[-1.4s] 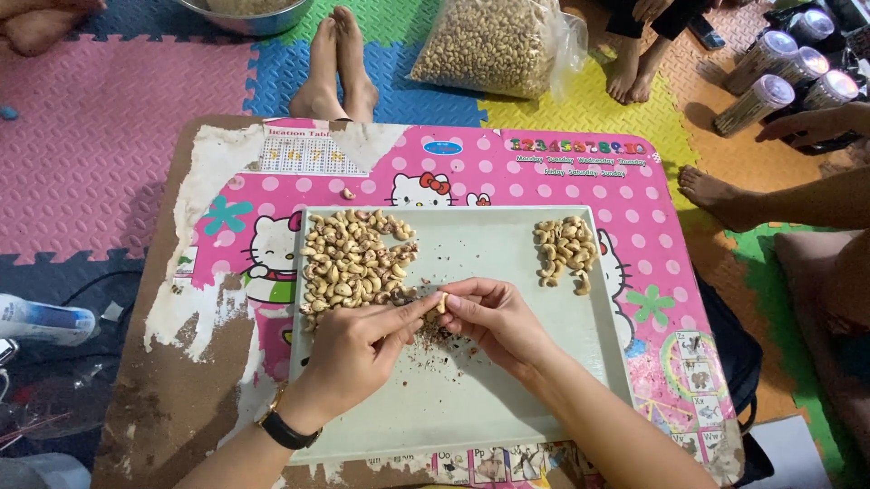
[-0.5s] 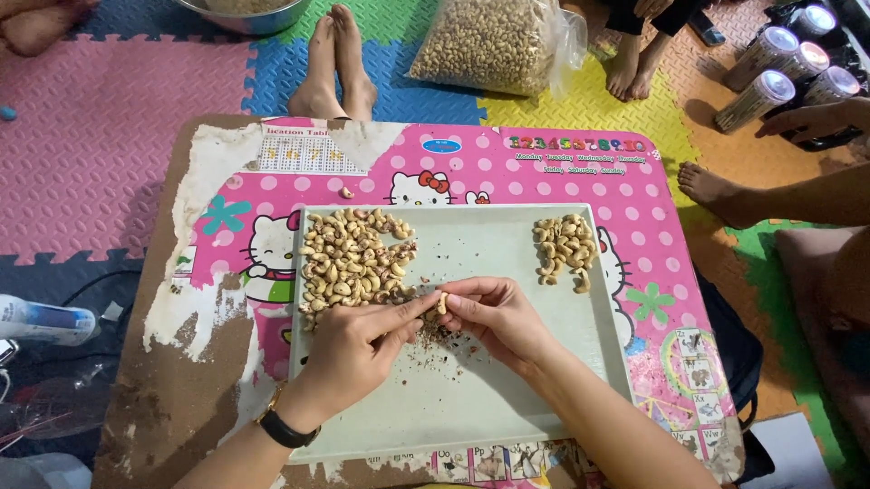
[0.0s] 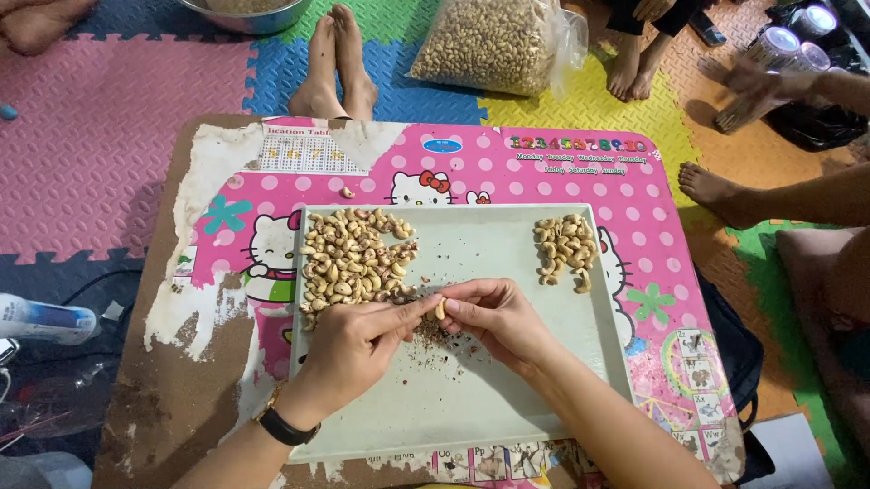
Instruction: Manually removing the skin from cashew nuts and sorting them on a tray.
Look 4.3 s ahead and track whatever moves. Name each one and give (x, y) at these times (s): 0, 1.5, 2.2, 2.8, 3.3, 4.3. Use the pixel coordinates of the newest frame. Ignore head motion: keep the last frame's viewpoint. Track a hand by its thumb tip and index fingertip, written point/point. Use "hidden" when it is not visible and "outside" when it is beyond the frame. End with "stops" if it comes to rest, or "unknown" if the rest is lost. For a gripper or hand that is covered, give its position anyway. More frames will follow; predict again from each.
left hand: (403, 326)/(440, 297) (412, 320)/(434, 275) (407, 321)/(434, 279) (409, 327)/(439, 288) (408, 324)/(438, 287) (401, 332)/(441, 296)
right hand: (452, 307)/(441, 295) (450, 310)/(449, 293) (450, 311)/(444, 290) (453, 307)/(456, 301) stops

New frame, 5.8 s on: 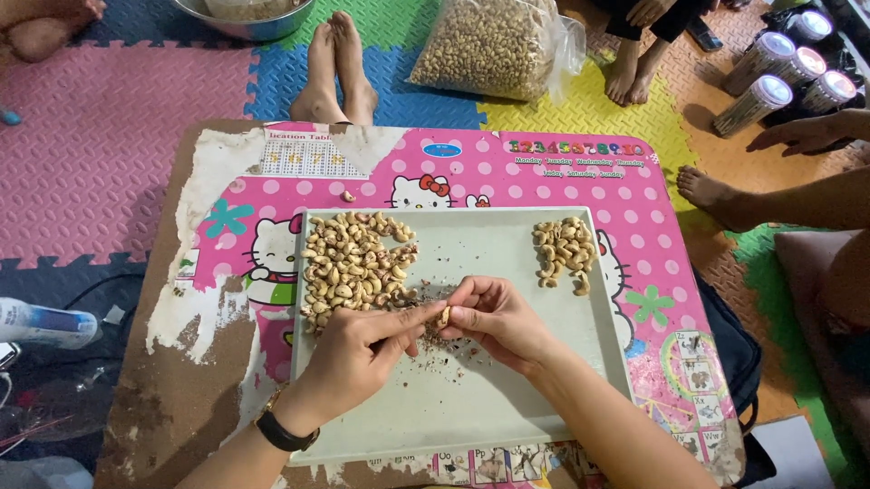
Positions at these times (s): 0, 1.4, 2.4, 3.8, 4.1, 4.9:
small black-handled peeling knife: (389, 322) (390, 323) (409, 316) (388, 320) stops
left hand: (408, 334)/(443, 307) (406, 336)/(446, 307) (410, 325)/(420, 305) (402, 326)/(440, 294) stops

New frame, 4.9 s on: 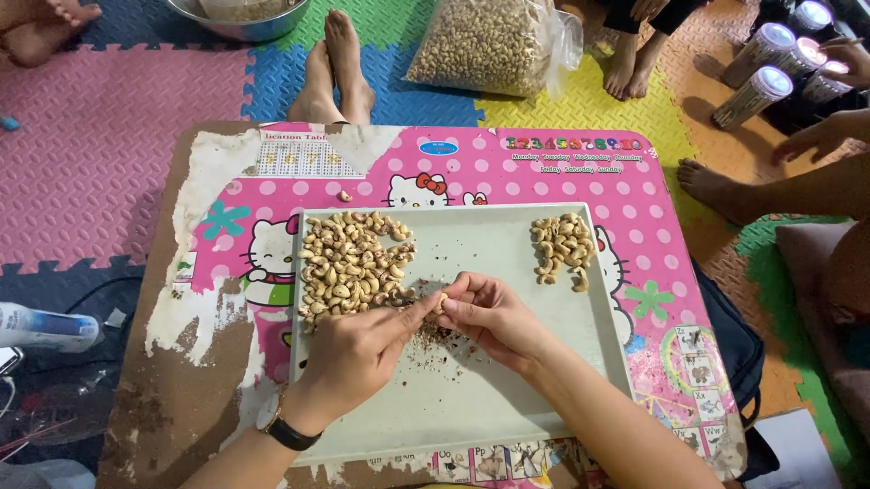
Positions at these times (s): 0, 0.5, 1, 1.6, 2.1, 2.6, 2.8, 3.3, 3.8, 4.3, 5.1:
right hand: (451, 305)/(449, 298) (453, 304)/(447, 289) (452, 309)/(448, 291) (454, 304)/(447, 286) (451, 310)/(443, 296) (451, 312)/(441, 303) (452, 305)/(440, 290) (450, 313)/(444, 294) (446, 316)/(451, 296) (440, 320)/(449, 298) (437, 319)/(452, 302)

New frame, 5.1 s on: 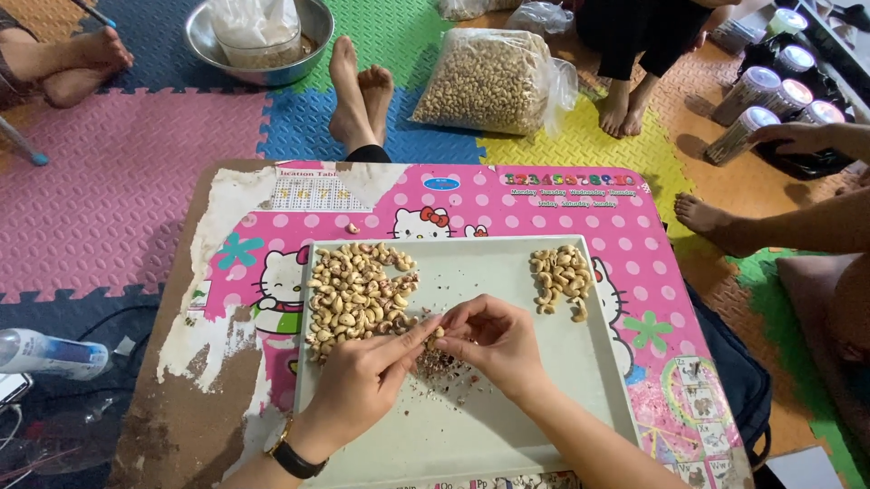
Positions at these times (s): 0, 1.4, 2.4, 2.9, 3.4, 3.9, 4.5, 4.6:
small black-handled peeling knife: (394, 349) (426, 358) (436, 390) (397, 352) (391, 360) (382, 362) stops
cashew nut: (438, 333) (563, 261) hidden hidden hidden hidden hidden hidden
cashew nut: (352, 228) (352, 228) (412, 287) (442, 316) (442, 334) (434, 343) stops
left hand: (409, 358)/(439, 314) (427, 365)/(429, 346) (427, 398)/(432, 380) (406, 358)/(420, 317) (420, 363)/(440, 319) (410, 361)/(432, 318) (407, 359)/(436, 325) (410, 362)/(438, 326)
right hand: (442, 346)/(456, 329) (568, 270)/(563, 261) (349, 224)/(343, 214) (460, 321)/(442, 303) (451, 339)/(436, 328) (447, 349)/(435, 329) (447, 352)/(441, 336) (448, 353)/(443, 336)

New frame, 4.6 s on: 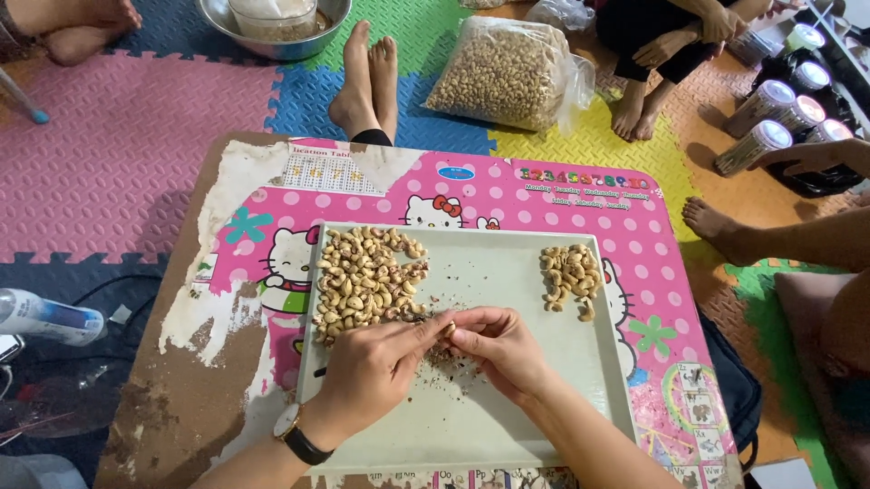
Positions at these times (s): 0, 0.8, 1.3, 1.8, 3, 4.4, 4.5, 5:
small black-handled peeling knife: (394, 340) (389, 335) (388, 335) (400, 337) (388, 338) (393, 357) (394, 356) (415, 342)
left hand: (422, 343)/(454, 309) (414, 339)/(451, 308) (417, 338)/(451, 305) (420, 337)/(428, 314) (411, 349)/(452, 313) (435, 354)/(437, 332) (439, 357)/(440, 329) (429, 346)/(438, 327)
right hand: (457, 337)/(452, 320) (455, 334)/(448, 319) (460, 331)/(444, 318) (469, 327)/(442, 317) (467, 327)/(451, 318) (433, 255)/(427, 250) (405, 256)/(420, 243) (435, 268)/(423, 253)

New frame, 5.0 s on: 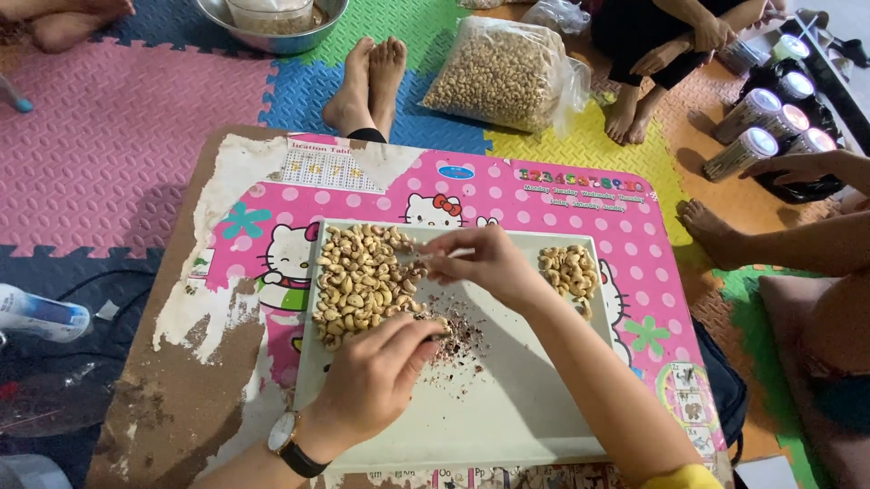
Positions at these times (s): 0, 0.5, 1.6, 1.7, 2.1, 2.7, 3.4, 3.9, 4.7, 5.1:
small black-handled peeling knife: (419, 341) (406, 341) (392, 338) (392, 336) (394, 334) (396, 335) (402, 344) (402, 341) (396, 338) (393, 338)
cashew nut: (423, 266) (453, 318) (452, 328) (450, 328) (452, 327) (450, 328) (449, 320) stops
left hand: (432, 346)/(442, 326) (430, 347)/(453, 302) (419, 344)/(457, 301) (413, 343)/(456, 299) (412, 339)/(455, 306) (411, 336)/(456, 310) (426, 343)/(453, 300) (427, 345)/(458, 303) (423, 338)/(455, 302) (425, 335)/(450, 298)
right hand: (436, 267)/(424, 252) (465, 316)/(445, 306) (460, 320)/(452, 318) (459, 320)/(449, 318) (459, 319)/(451, 318) (458, 321)/(446, 318) (459, 327)/(456, 306) (461, 325)/(446, 308) (460, 328)/(450, 310) (457, 334)/(452, 311)

